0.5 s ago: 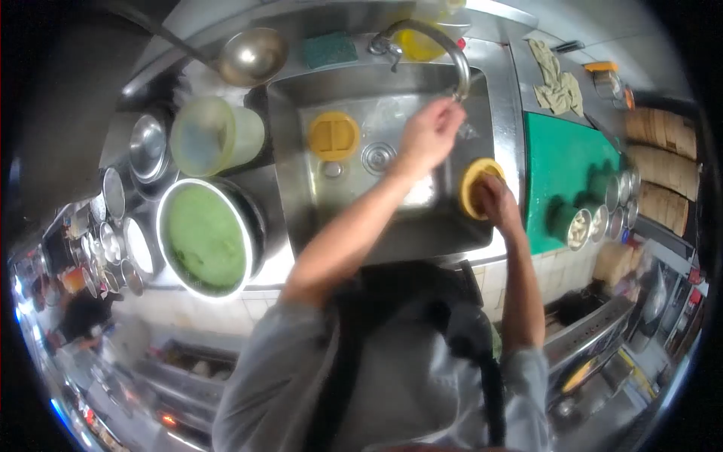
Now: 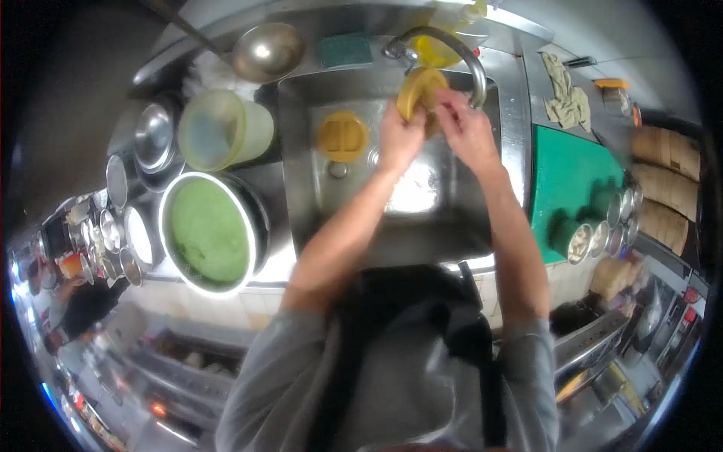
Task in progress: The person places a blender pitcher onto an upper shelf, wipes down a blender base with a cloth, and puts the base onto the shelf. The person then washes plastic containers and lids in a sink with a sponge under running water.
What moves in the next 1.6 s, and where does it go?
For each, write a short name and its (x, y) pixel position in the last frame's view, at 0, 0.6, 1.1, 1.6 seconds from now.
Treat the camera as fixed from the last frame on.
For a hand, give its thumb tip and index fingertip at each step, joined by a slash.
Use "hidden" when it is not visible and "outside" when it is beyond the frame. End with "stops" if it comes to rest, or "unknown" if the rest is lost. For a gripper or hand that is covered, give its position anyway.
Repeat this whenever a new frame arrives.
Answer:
round yellow plastic lid: (421, 99) (437, 163) (365, 207) (344, 189)
chrome faucet handle: (410, 64) (410, 64) (389, 69) (388, 69)
left hand: (424, 109)/(418, 99) (432, 164)/(434, 153) (362, 215)/(360, 200) (324, 184)/(325, 159)
right hand: (442, 111)/(440, 97) (427, 75)/(430, 68) (407, 67)/(397, 73) (423, 141)/(419, 137)

